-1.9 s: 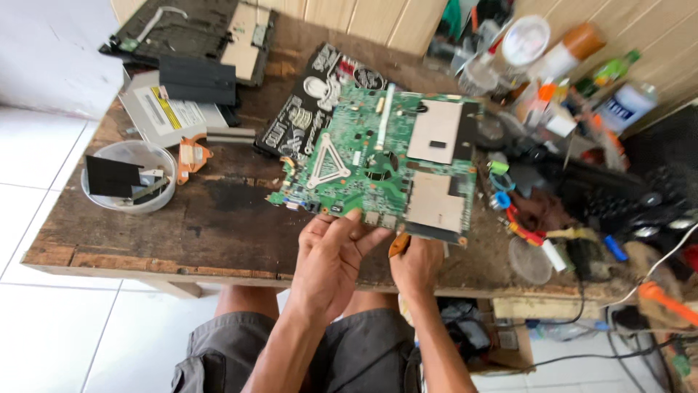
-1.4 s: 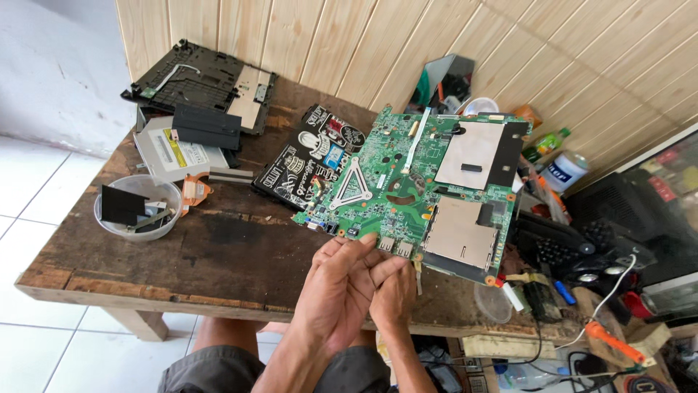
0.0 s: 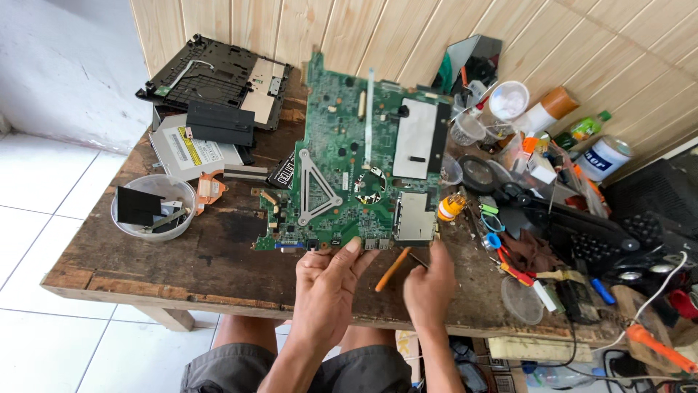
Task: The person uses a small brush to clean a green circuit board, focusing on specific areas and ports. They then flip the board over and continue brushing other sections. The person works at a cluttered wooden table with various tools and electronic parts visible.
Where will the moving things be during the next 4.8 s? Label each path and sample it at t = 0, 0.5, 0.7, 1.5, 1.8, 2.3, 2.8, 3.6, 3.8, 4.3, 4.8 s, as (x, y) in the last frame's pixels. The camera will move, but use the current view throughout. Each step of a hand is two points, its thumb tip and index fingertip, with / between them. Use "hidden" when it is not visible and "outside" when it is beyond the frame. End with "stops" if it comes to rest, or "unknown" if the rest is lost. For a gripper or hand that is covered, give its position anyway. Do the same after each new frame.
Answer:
green circuit board: (362, 169) (350, 196) (340, 211) (326, 236) stops
pale yellow utility knife: (441, 245) (441, 245) (441, 245) (441, 245) (442, 243) (437, 246) (448, 243) (446, 268) (424, 265) (407, 279) (405, 276)
left hand: (356, 244)/(342, 278) (354, 259)/(345, 288) (370, 287)/(380, 267) (334, 278)/(326, 291) (332, 279)/(314, 298) (312, 282)/(311, 289) (309, 289)/(267, 232) (303, 284)/(266, 220) stops
right hand: (425, 270)/(433, 237) (413, 249)/(407, 243) (417, 234)/(411, 231) (379, 205)/(380, 200) (440, 257)/(444, 249) (436, 276)/(439, 270) (451, 275)/(452, 277) (398, 255)/(403, 253) (381, 250)/(380, 243) (374, 254)/(376, 248) (373, 253)/(374, 247)

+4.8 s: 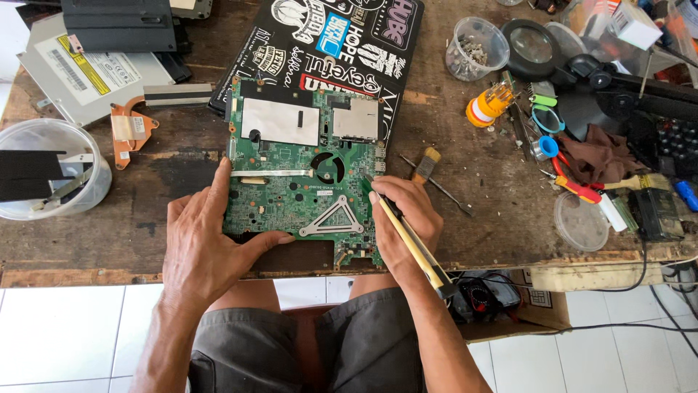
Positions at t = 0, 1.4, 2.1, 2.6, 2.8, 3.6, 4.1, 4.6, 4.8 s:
pale yellow utility knife: (412, 242) (411, 244) (416, 247) (414, 243) (413, 243) (414, 243) (413, 243) (411, 244) (431, 229)

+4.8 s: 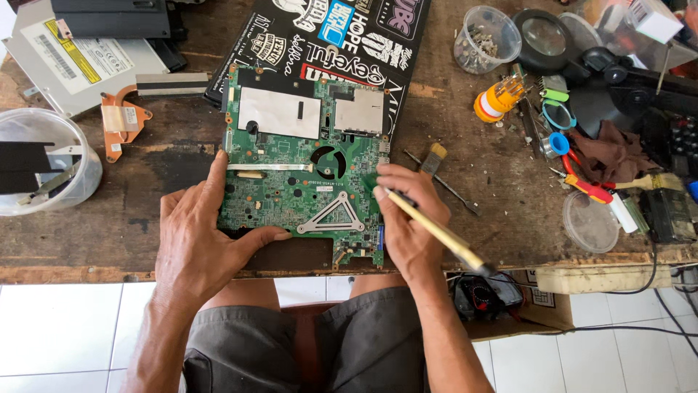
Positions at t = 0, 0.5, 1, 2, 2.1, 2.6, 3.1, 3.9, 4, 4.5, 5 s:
pale yellow utility knife: (436, 230) (449, 202) (444, 214) (444, 179) (450, 174) (422, 234) (423, 235) (451, 178) (455, 164) (454, 164) (452, 159)
left hand: (284, 236)/(222, 152) (279, 229)/(218, 151) (279, 225)/(213, 151) (276, 223)/(221, 156) (276, 223)/(220, 155) (277, 224)/(222, 155) (275, 223)/(222, 155) (271, 221)/(221, 155) (267, 217)/(221, 154) stops
right hand: (376, 190)/(376, 181) (384, 172)/(381, 164) (388, 171)/(384, 162) (373, 163)/(372, 158) (378, 161)/(374, 157) (369, 182)/(370, 174) (370, 182)/(370, 175) (376, 168)/(376, 164) (377, 166)/(375, 161) (376, 168)/(373, 162) (372, 172)/(374, 170)

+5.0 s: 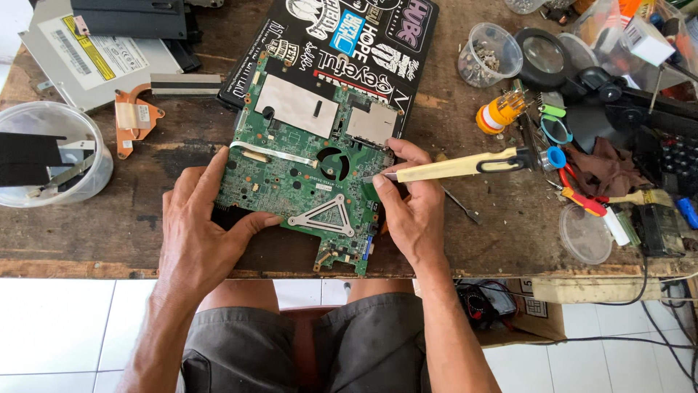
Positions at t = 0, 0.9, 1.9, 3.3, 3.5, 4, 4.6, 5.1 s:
pale yellow utility knife: (458, 167) (458, 176) (460, 183) (460, 188) (457, 189) (456, 190) (463, 189) (459, 196)

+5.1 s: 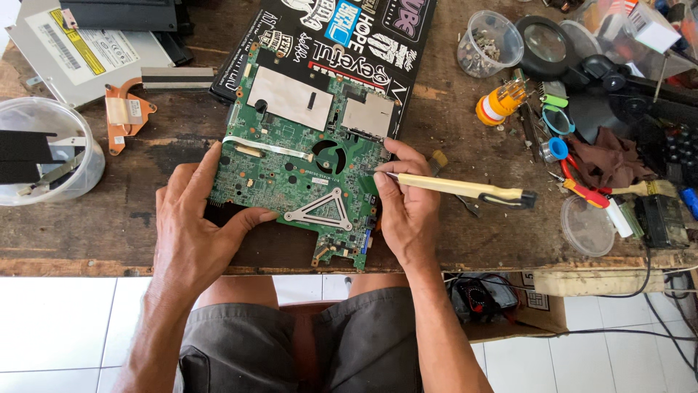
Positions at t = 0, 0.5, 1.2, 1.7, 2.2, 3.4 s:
pale yellow utility knife: (458, 189) (456, 167) (455, 152) (458, 158) (456, 158) (461, 160)

